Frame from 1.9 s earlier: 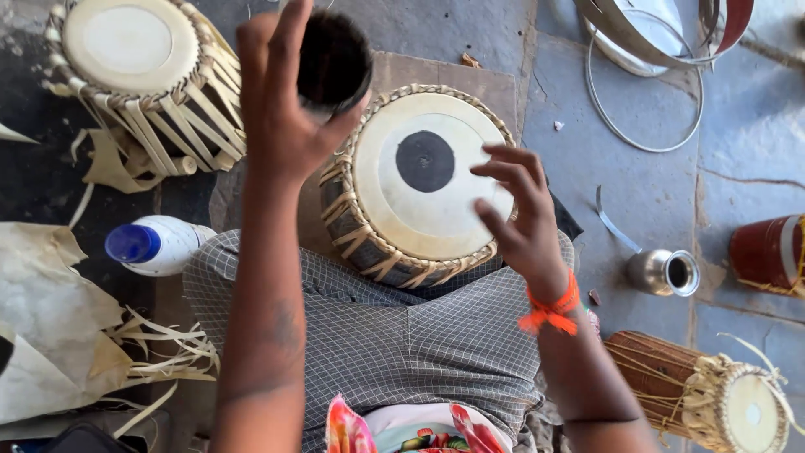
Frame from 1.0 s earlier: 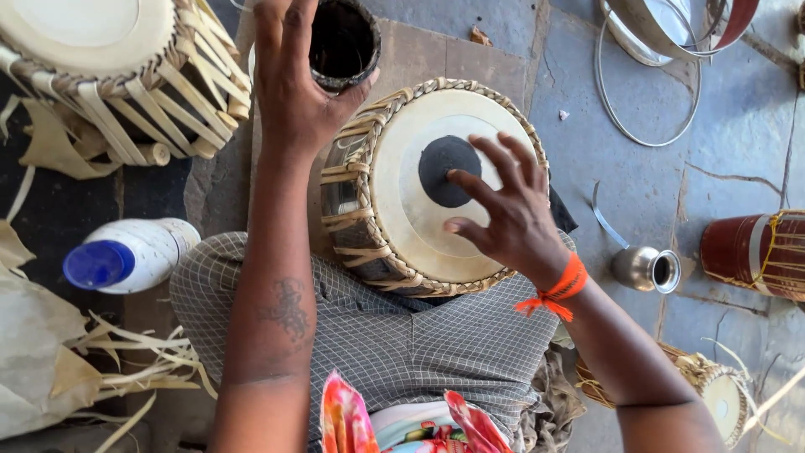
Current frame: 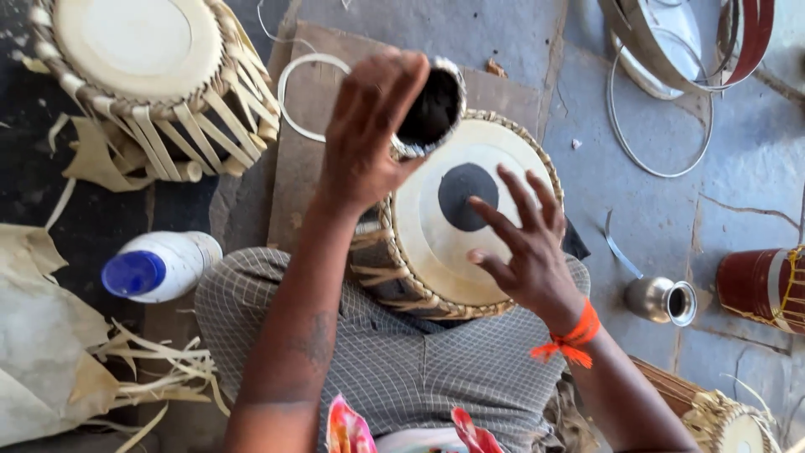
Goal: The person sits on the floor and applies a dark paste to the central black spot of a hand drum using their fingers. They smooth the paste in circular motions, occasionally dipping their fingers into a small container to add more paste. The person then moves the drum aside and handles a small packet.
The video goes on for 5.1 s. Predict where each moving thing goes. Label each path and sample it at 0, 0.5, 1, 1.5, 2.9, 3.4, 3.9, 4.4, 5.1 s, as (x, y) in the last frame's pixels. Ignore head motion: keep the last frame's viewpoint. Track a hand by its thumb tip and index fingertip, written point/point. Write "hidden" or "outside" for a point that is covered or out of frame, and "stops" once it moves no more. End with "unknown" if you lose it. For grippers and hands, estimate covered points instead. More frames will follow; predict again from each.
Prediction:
small metal cup of black paste: (428, 108) (455, 129) (448, 128) (440, 130) (449, 143) (418, 115) (362, 98) (368, 92) (358, 97)
left hand: (451, 141)/(417, 72) (469, 151)/(461, 95) (468, 154)/(457, 88) (451, 165)/(439, 91) (458, 179)/(454, 109) (443, 148)/(408, 75) (386, 124)/(336, 42) (398, 117)/(341, 43) (376, 126)/(332, 45)
right hand: (468, 251)/(478, 196) (490, 180)/(470, 127) (511, 183)/(503, 144) (527, 208)/(511, 166) (470, 197)/(446, 166) (502, 206)/(495, 173) (463, 244)/(474, 196) (468, 247)/(473, 188) (481, 242)/(488, 188)

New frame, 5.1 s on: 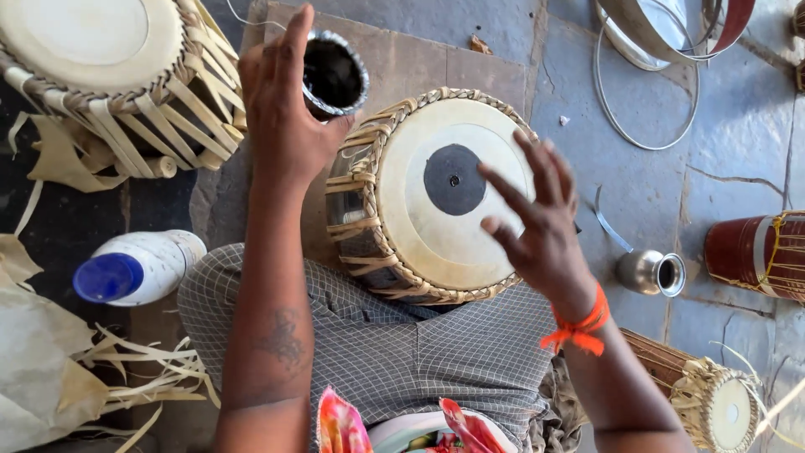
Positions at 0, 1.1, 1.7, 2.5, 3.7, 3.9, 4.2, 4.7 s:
small metal cup of black paste: (332, 77) (297, 137) (290, 137) stops
left hand: (355, 107)/(299, 20) (306, 161)/(269, 98) (406, 116)/(408, 79) (411, 118)/(410, 88) stops
right hand: (468, 224)/(473, 168) (432, 215)/(439, 157) (445, 222)/(450, 164) (449, 237)/(452, 178) (446, 234)/(456, 173) (452, 229)/(465, 167) (449, 224)/(463, 165) (444, 214)/(454, 154)

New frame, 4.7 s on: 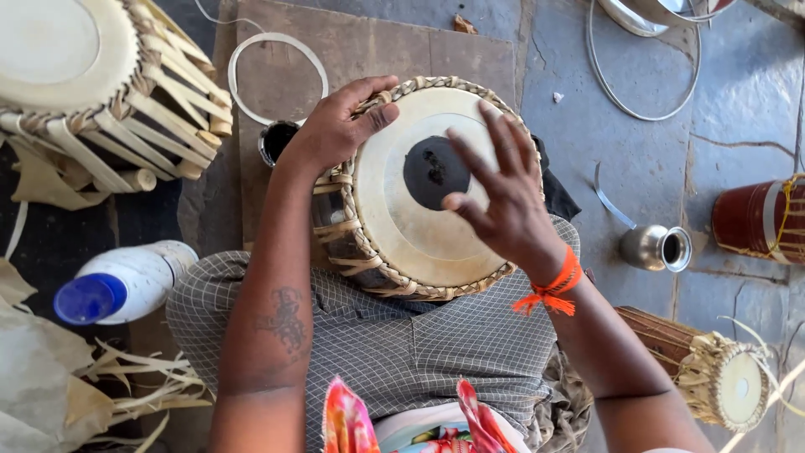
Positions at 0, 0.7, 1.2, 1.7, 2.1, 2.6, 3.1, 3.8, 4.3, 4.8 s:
large metal tabla with black spot: (426, 189) (430, 182) (435, 176) (432, 174) (430, 177) (428, 179) (434, 177) (449, 183) (450, 198) (467, 201)
left hand: (399, 111)/(395, 80) (398, 112)/(396, 79) (401, 111)/(397, 78) (398, 109)/(394, 77) (397, 107)/(393, 77) (397, 107)/(393, 75) (398, 105)/(394, 75) (396, 99)/(389, 67) (419, 291)/(388, 219) (299, 206)/(275, 167)
right hand: (435, 207)/(441, 143) (507, 209)/(513, 147) (436, 215)/(434, 143) (436, 241)/(437, 168) (438, 232)/(445, 161) (441, 239)/(450, 170) (433, 223)/(444, 152) (441, 218)/(459, 146) (498, 234)/(562, 167) (473, 243)/(545, 191)

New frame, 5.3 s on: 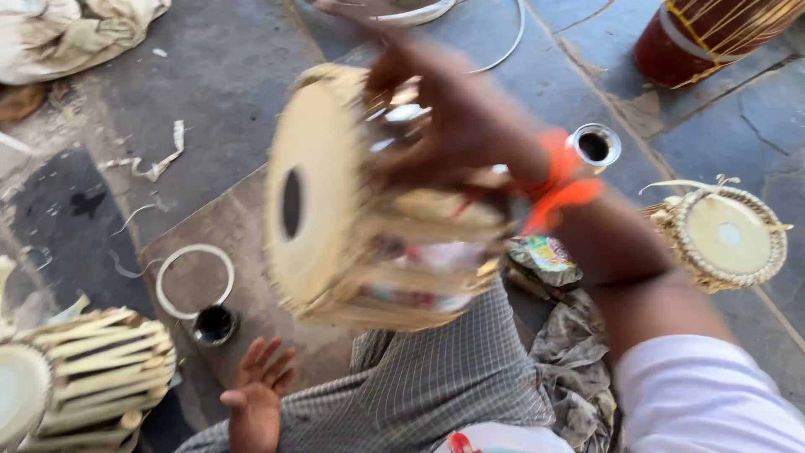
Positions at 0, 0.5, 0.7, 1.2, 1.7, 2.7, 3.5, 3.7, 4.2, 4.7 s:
large metal tabla with black spot: (390, 199) (546, 52) (570, 51) (578, 53) (579, 42) (491, 37) stops
small tabla with plain head and wide straps: (76, 384) (76, 384) (76, 384) (76, 384) (76, 384) (76, 384) outside (48, 313) (263, 251) (250, 248)
left hand: (226, 397)/(261, 343) (265, 378)/(274, 347) (282, 372)/(286, 343) (277, 375)/(275, 355) (286, 374)/(280, 352) outside outside outside (203, 250)/(204, 253) (176, 276)/(179, 269)
right hand: (387, 168)/(375, 89) (535, 17)/outside (588, 56)/(645, 8) (595, 76)/(656, 25) (589, 77)/(648, 21) (166, 305)/(107, 272) (72, 397)/(4, 317) (126, 360)/(79, 263) (281, 293)/(280, 218) (397, 179)/(399, 134)

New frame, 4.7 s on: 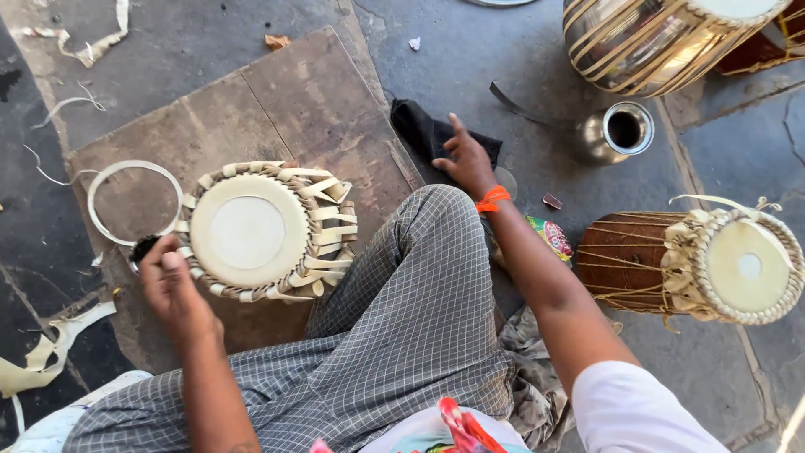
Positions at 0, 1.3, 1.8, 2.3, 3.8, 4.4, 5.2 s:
small tabla with plain head and wide straps: (267, 232) (267, 232) (267, 232) (267, 232) (277, 225) (282, 224) (287, 220)
left hand: (171, 253)/(173, 240) (157, 250)/(150, 246) (150, 250)/(144, 245) (157, 250)/(151, 242) (200, 244)/(198, 216) (207, 237)/(197, 217) (212, 232)/(202, 214)
right hand: (437, 161)/(453, 111) (461, 151)/(459, 122) (471, 148)/(489, 119) (480, 138)/(486, 124) (262, 206)/(229, 157) (269, 216)/(234, 182) (270, 208)/(193, 186)

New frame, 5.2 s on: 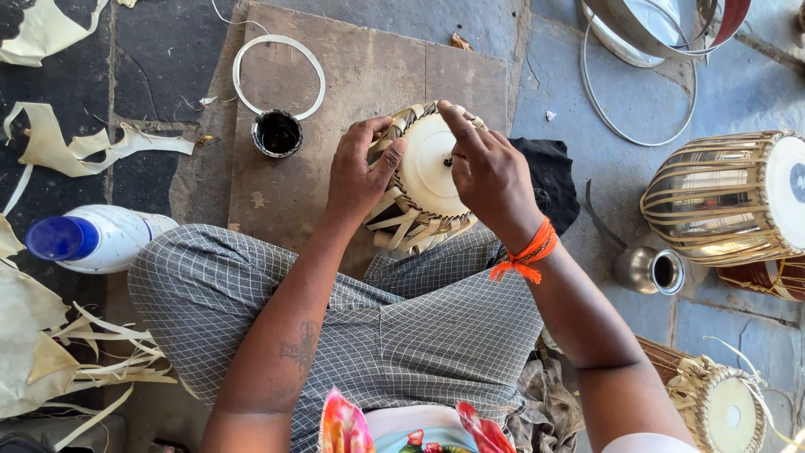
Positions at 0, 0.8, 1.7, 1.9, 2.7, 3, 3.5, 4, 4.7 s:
small tabla with plain head and wide straps: (425, 174) (414, 174) (407, 171) stops
small colorful packet: (575, 303) (575, 303) (575, 303) (575, 303) (559, 316) stops
left hand: (404, 142)/(389, 121) (388, 146)/(375, 125) (315, 128)/(311, 118) (301, 129)/(307, 123) (560, 308)/(566, 301) (561, 312)/(565, 303) (565, 313)/(565, 306) (563, 311)/(563, 304) (566, 306)/(560, 304)
right hand: (462, 156)/(447, 99) (563, 207)/(584, 180) (633, 244)/(653, 226) (584, 304)/(618, 291) (569, 319)/(602, 313) (569, 322)/(600, 316) (577, 318)/(589, 308) (588, 338)/(593, 328) (578, 328)/(583, 309)

